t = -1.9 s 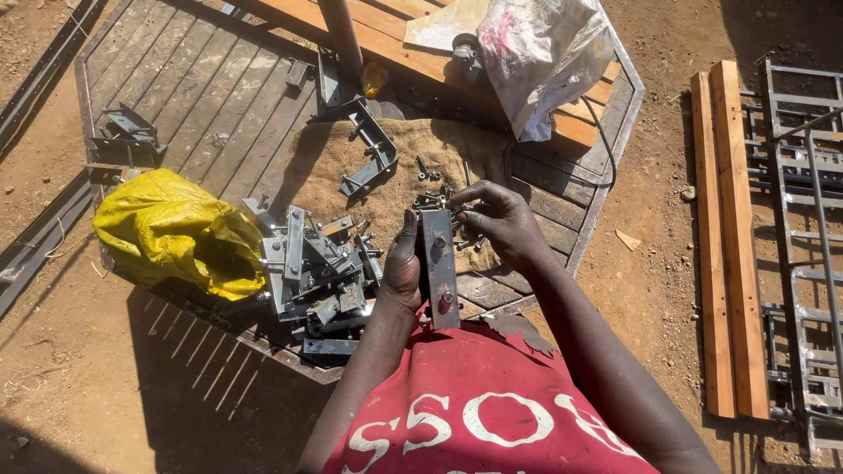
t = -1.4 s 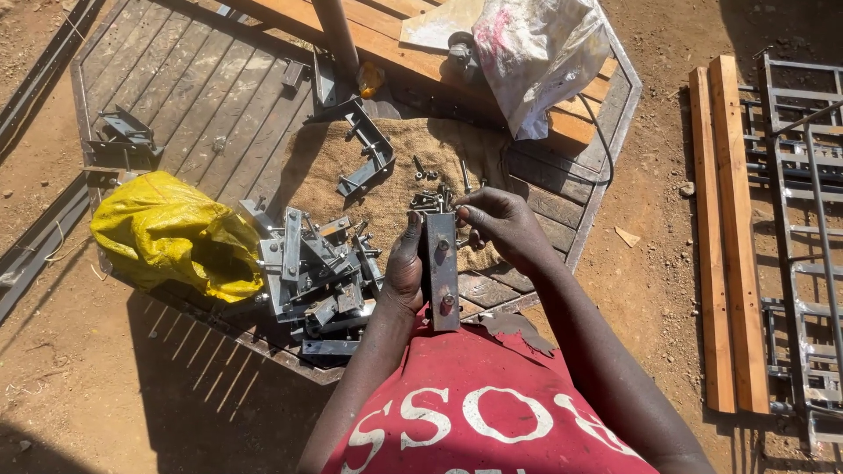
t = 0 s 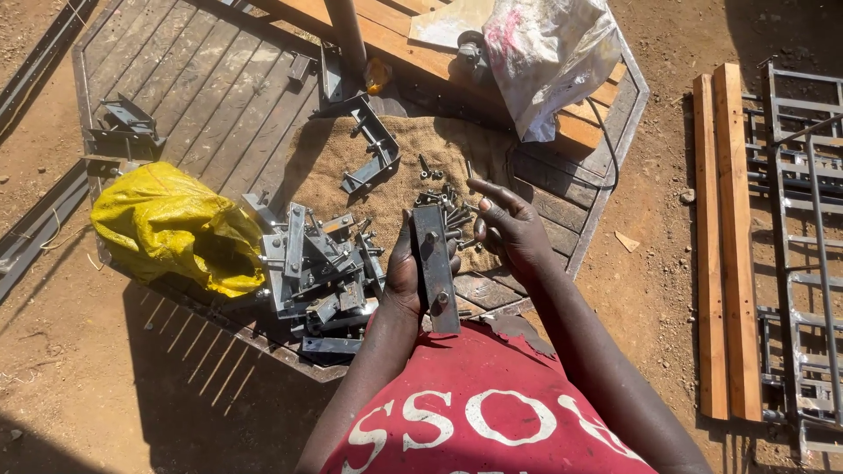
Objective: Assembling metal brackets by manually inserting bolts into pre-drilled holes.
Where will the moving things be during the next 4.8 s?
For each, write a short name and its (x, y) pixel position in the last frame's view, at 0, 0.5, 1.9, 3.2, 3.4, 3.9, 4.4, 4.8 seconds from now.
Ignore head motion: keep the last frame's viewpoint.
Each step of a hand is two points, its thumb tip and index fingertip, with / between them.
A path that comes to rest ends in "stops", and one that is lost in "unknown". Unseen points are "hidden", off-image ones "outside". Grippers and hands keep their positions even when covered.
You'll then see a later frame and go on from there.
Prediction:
grey metal angle bracket: (435, 269) (437, 267) (408, 254) (389, 197) (395, 197) (409, 193) (437, 198) (445, 209)
left hand: (408, 209)/(438, 222) (413, 206)/(441, 219) (386, 246)/(398, 254) (365, 165)/(363, 178) (372, 163)/(376, 181) (388, 177)/(395, 189) (418, 195)/(434, 208) (434, 203)/(436, 197)
right hand: (482, 204)/(473, 181) (481, 199)/(472, 175) (429, 239)/(428, 232) (437, 162)/(439, 160) (421, 151)/(421, 140) (421, 176)/(421, 162) (454, 194)/(454, 181) (469, 193)/(468, 208)

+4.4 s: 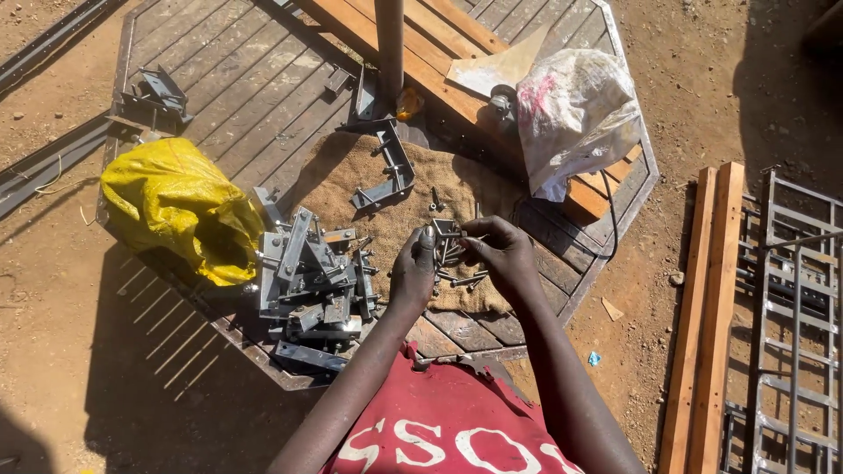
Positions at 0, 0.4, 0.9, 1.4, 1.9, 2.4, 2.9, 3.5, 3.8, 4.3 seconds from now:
grey metal angle bracket: (443, 240) (450, 251) (438, 247) (437, 250) (433, 250) (435, 253) (434, 251) (429, 256) (425, 257) (413, 257)
left hand: (426, 234)/(438, 247) (439, 245)/(442, 238) (425, 242)/(431, 240) (425, 241)/(436, 240) (419, 241)/(432, 249) (422, 243)/(437, 250) (411, 237)/(424, 243) (406, 234)/(419, 238) (409, 231)/(419, 231) (392, 230)/(405, 242)
right hand: (460, 240)/(463, 228) (475, 242)/(471, 256) (460, 254)/(462, 241) (466, 237)/(459, 264) (457, 252)/(459, 237) (471, 242)/(469, 219) (466, 244)/(477, 206) (454, 243)/(457, 208) (456, 231)/(453, 208) (427, 236)/(430, 198)

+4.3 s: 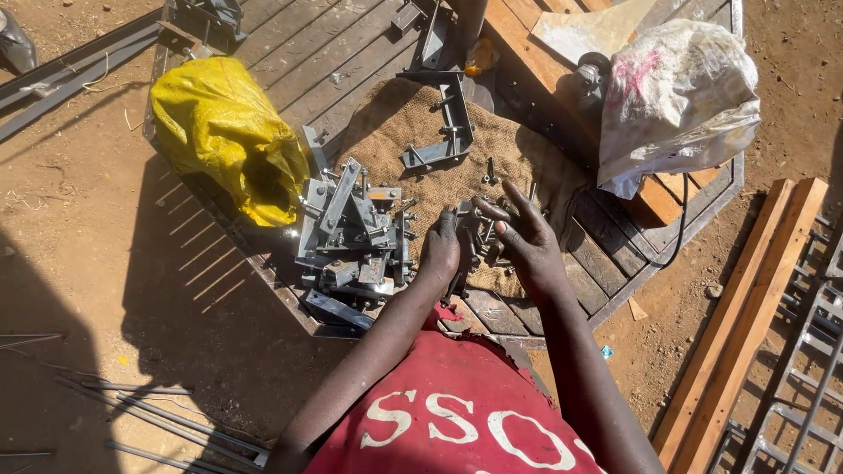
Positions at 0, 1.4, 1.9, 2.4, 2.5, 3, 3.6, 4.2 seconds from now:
grey metal angle bracket: (464, 234) (384, 186) stops
grey metal angle bracket: (431, 154) (431, 154) (455, 151) (451, 152) (455, 177) (463, 246) (493, 257) (476, 252)
long steel bolt: hidden hidden hidden (507, 218) (516, 217) hidden hidden (502, 297)
left hand: (453, 206)/(460, 218) (459, 172)/(458, 166) (449, 158)/(449, 149) (448, 141)/(456, 142) (443, 163)/(452, 156) (448, 231)/(456, 224) (484, 230)/(488, 242) (477, 229)/(474, 242)
right hand: (495, 225)/(505, 182) (499, 212)/(513, 205) (487, 202)/(489, 199) (513, 215)/(514, 216) (530, 210)/(526, 213) (484, 205)/(488, 201) (543, 263)/(535, 225) (507, 298)/(513, 287)

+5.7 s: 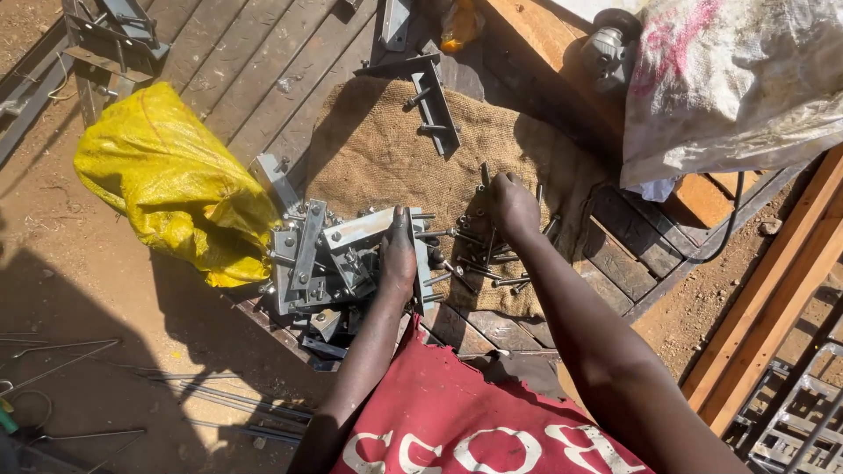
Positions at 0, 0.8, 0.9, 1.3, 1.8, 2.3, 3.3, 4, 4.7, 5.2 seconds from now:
grey metal angle bracket: (419, 261) (404, 277) (402, 280) (385, 302) (422, 340) (457, 353) (468, 397) (482, 369) (479, 362) (484, 369)
long steel bolt: (439, 278) (426, 288) (424, 290) (406, 309) (443, 359) (482, 370) hidden (514, 395) (511, 391) (517, 398)
left hand: (395, 214)/(402, 217) (371, 225)/(392, 241) (369, 229)/(390, 244) (357, 254)/(363, 254) (402, 295)/(399, 288) (440, 321)/(431, 303) (460, 400)/(451, 360) (449, 353)/(447, 329) (443, 338)/(457, 317) (453, 337)/(472, 318)
right hand: (488, 195)/(495, 193) (480, 213)/(473, 200) (483, 206)/(476, 197) (484, 208)/(489, 193) (504, 282)/(492, 269) (500, 341)/(501, 310) (497, 383)/(487, 358) (521, 401)/(483, 355) (510, 356)/(485, 324) (506, 366)/(477, 346)

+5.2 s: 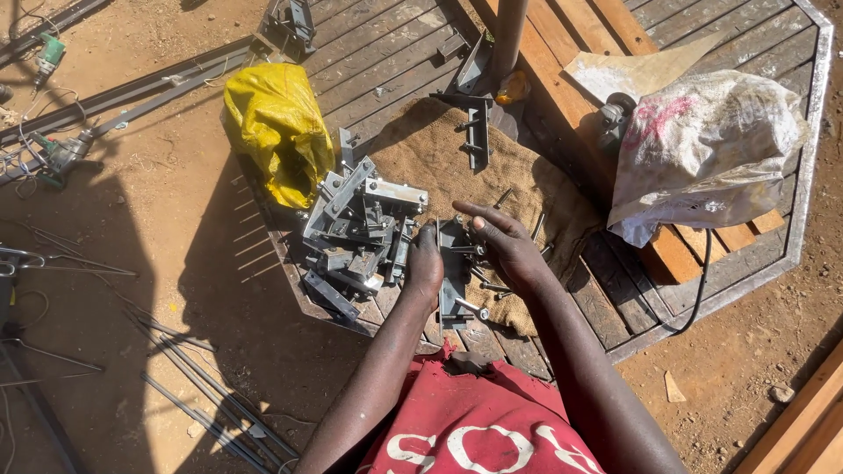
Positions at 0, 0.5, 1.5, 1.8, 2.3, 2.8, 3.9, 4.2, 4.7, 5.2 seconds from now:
long steel bolt: (470, 307) (463, 287) hidden hidden hidden hidden hidden hidden hidden hidden
left hand: (437, 225)/(455, 233) (415, 226)/(431, 231) (468, 272)/(466, 279) (452, 255)/(444, 273) (462, 254)/(455, 270) (453, 251)/(449, 265) (452, 252)/(448, 268) (454, 252)/(451, 270) (452, 254)/(447, 266) (453, 249)/(464, 263)
right hand: (469, 219)/(453, 211) (477, 236)/(479, 248) (475, 257)/(479, 262) (483, 267)/(482, 255) (472, 256)/(466, 242) (469, 260)/(467, 244) (485, 251)/(482, 219) (468, 258)/(466, 224) (466, 260)/(464, 250) (477, 254)/(473, 270)

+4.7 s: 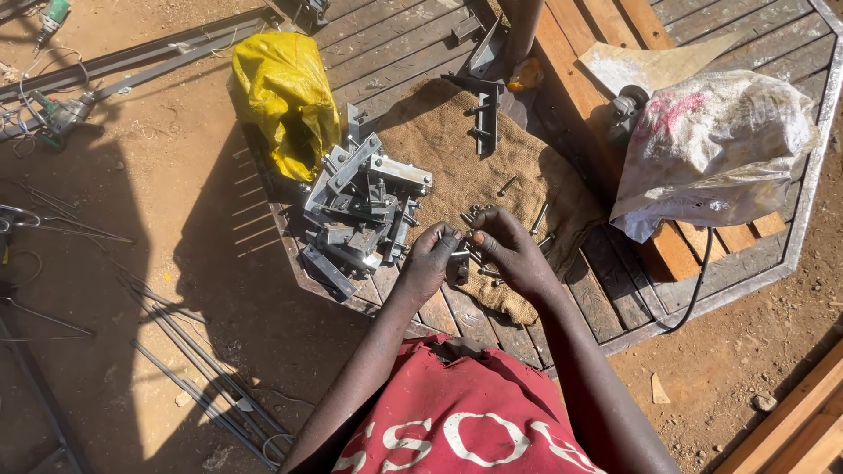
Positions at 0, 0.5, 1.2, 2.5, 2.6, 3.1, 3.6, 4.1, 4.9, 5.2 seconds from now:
grey metal angle bracket: (457, 259) (459, 261) (458, 270) (380, 180) stops
grey metal angle bracket: (486, 121) (486, 121) (486, 121) (486, 121) (486, 121) (486, 121) (486, 121) (480, 133) (451, 251) (448, 266)
left hand: (458, 231)/(451, 243) (462, 221)/(470, 238) (459, 227)/(473, 235) (452, 283)/(449, 282) (454, 284)/(450, 284) (432, 232)/(430, 224) (479, 190)/(472, 184) (452, 166)/(455, 167) (432, 247)/(433, 245) (427, 248)/(427, 238)
right hand: (473, 234)/(472, 226) (485, 229)/(479, 246) (466, 251)/(464, 240) (467, 236)/(473, 237) (462, 243)/(478, 234) (505, 215)/(504, 217) (483, 177)/(482, 184) (479, 156)/(486, 156) (468, 260)/(460, 241) (472, 228)/(480, 222)

